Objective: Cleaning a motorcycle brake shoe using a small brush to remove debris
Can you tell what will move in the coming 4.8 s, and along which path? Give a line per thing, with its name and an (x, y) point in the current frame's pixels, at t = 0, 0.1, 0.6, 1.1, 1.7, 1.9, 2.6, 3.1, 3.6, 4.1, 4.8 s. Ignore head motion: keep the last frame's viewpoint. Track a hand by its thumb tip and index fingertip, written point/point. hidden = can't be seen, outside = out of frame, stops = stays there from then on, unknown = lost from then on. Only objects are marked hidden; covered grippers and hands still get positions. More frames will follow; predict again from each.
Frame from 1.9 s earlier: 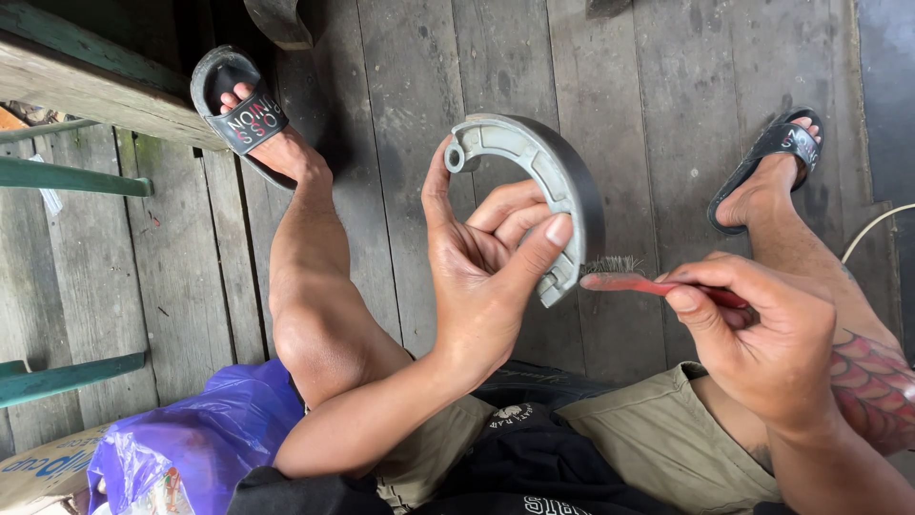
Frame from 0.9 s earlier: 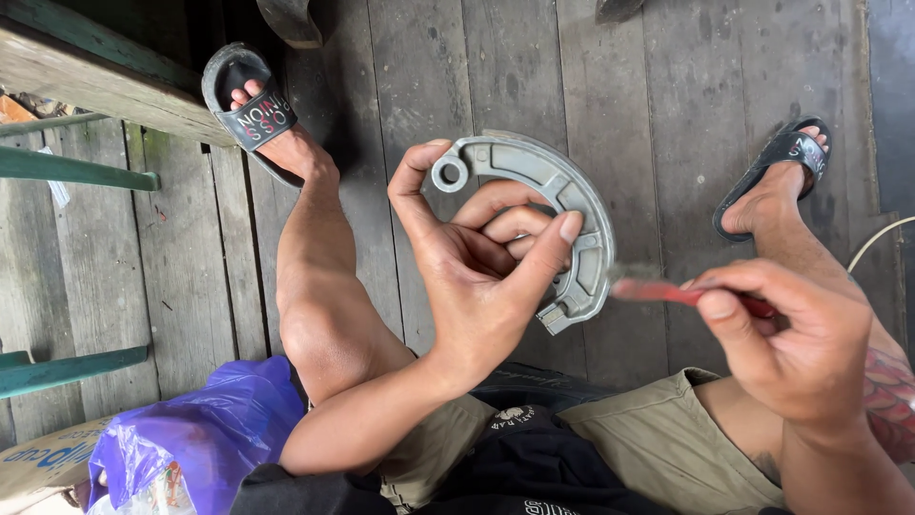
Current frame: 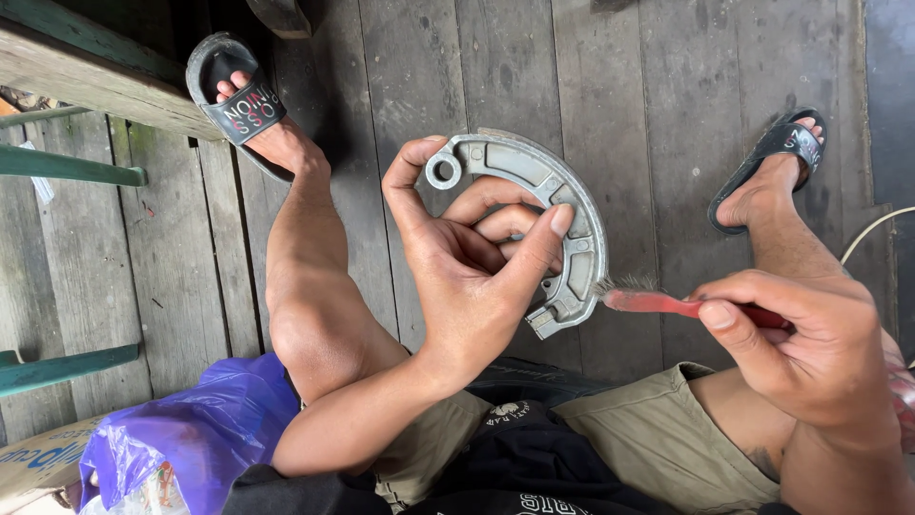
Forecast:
curved metal brake shoe: (569, 200) (567, 200) (573, 212) (579, 220) (562, 220) (558, 224) (570, 239) (583, 223) (607, 232) (672, 296) (572, 221)
small red-handled wire brush: (689, 308) (683, 316) (676, 325) (688, 301) (676, 307) (653, 317) (666, 310) (646, 330) (701, 291) (720, 267) (643, 350)
left hand: (558, 217)/(455, 158) (557, 212)/(457, 157) (552, 204)/(493, 173) (560, 207)/(511, 184) (535, 194)/(510, 181) (534, 199)/(506, 178) (552, 209)/(545, 200) (561, 210)/(514, 161) (605, 251)/(528, 150) (652, 336)/(621, 205) (555, 211)/(495, 138)
right hand: (709, 303)/(704, 309) (702, 311)/(700, 315) (694, 318)/(694, 328) (707, 294)/(708, 308) (690, 302)/(693, 305) (661, 317)/(678, 310) (680, 304)/(676, 308) (664, 331)/(658, 329) (729, 290)/(706, 305) (749, 269)/(723, 294) (668, 347)/(655, 363)

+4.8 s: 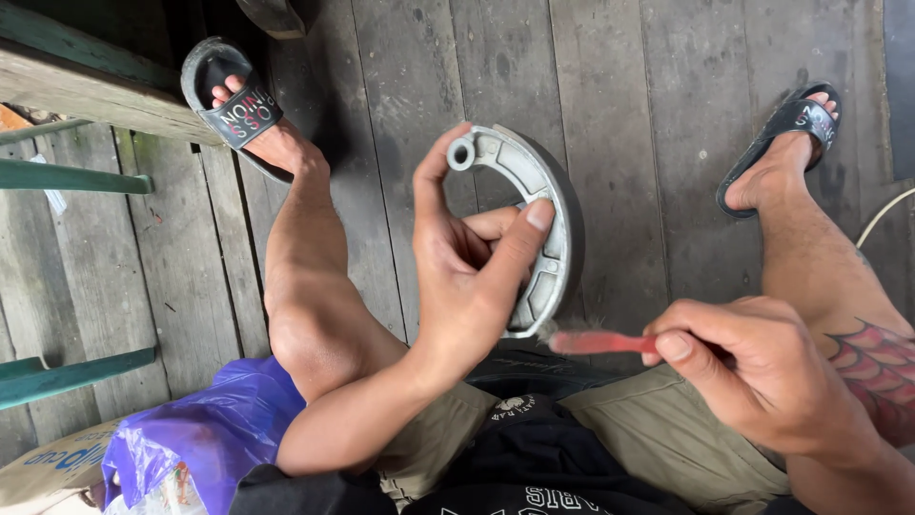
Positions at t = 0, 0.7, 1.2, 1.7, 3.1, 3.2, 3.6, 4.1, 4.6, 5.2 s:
curved metal brake shoe: (558, 217) (563, 219) (566, 217) (568, 217) (542, 234) (547, 232) (568, 243) (559, 221) (583, 227) (584, 232)
small red-handled wire brush: (639, 345) (617, 466) (651, 472) (642, 471) (616, 327) (629, 321) (631, 335) (679, 330) (675, 291) (655, 314)
left hand: (538, 208)/(476, 135) (541, 197)/(502, 151) (542, 199)/(506, 148) (545, 198)/(507, 149) (533, 189)/(549, 220) (544, 195)/(558, 230) (558, 208)/(603, 207) (540, 190)/(637, 293) (549, 203)/(630, 307) (556, 208)/(624, 282)
right hand: (663, 342)/(652, 357) outside/(633, 468) (706, 510)/(649, 476) (680, 511)/(637, 479) (626, 339)/(636, 337) (639, 330)/(650, 333) (636, 335)/(651, 333) (704, 339)/(692, 316) (696, 294)/(688, 282) (669, 307)/(663, 303)

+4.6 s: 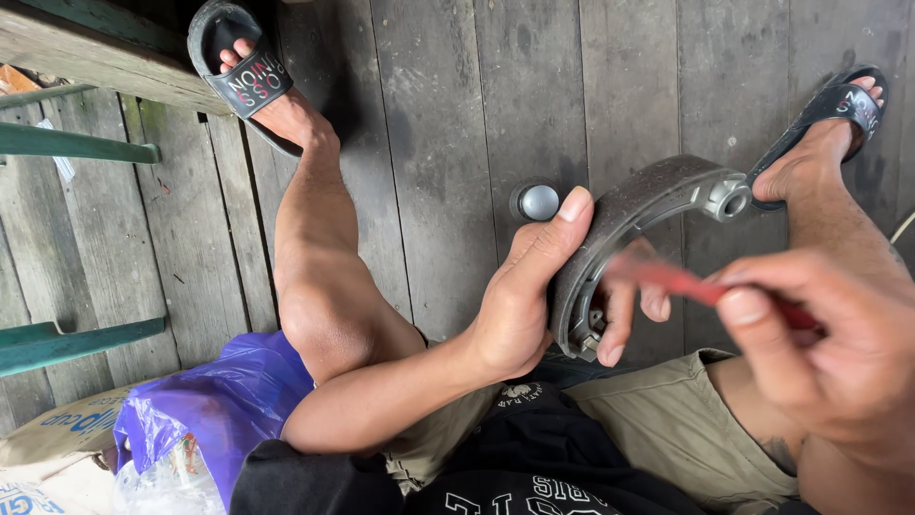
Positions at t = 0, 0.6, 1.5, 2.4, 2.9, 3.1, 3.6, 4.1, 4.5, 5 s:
curved metal brake shoe: (618, 222) (617, 226) (598, 206) (614, 227) (619, 230) (622, 226) (609, 220) (605, 220) (604, 233) (605, 199)
small red-handled wire brush: (708, 292) (684, 315) (677, 324) (703, 293) (767, 257) (743, 272) (833, 226) (719, 270) (722, 258) (710, 283)
left hand: (582, 194)/(664, 312) (588, 200)/(658, 283) (560, 178)/(647, 248) (585, 198)/(602, 345) (578, 199)/(612, 309) (578, 199)/(611, 309) (564, 194)/(601, 306) (547, 189)/(600, 297) (546, 194)/(650, 156) (555, 214)/(594, 122)
right hand: (732, 297)/(723, 283) (701, 309)/(693, 303) (695, 317)/(690, 308) (719, 294)/(713, 286) (790, 259)/(769, 263) (758, 272)/(755, 273) (866, 233)/(823, 245) (739, 274)/(710, 289) (741, 253)/(720, 265) (728, 282)/(719, 286)

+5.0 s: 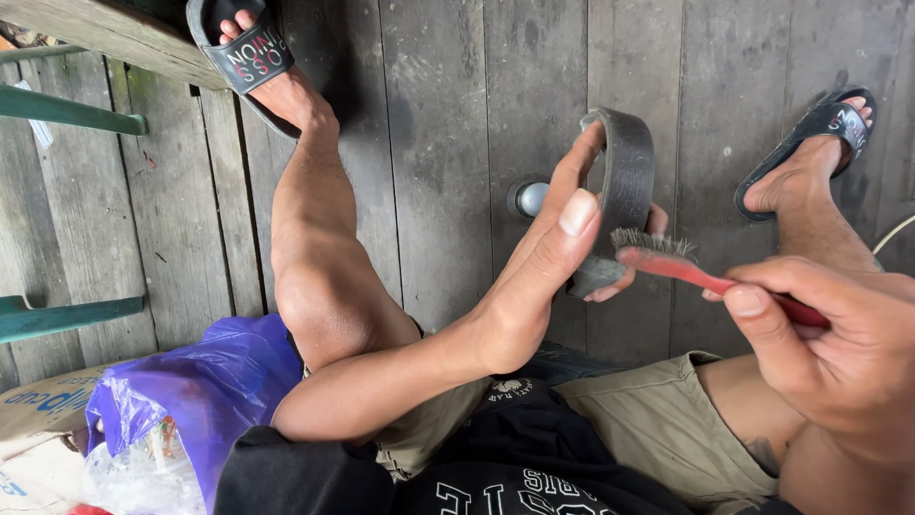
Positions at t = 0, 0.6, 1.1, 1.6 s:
curved metal brake shoe: (625, 193) (628, 174) (628, 187) (614, 190)
small red-handled wire brush: (715, 285) (700, 307) (674, 319) (678, 317)
left hand: (582, 203)/(613, 117) (563, 272)/(592, 110) (523, 240)/(603, 121) (496, 208)/(631, 113)
right hand: (734, 284)/(722, 289) (713, 301)/(714, 302) (690, 314)/(689, 312) (696, 311)/(697, 308)

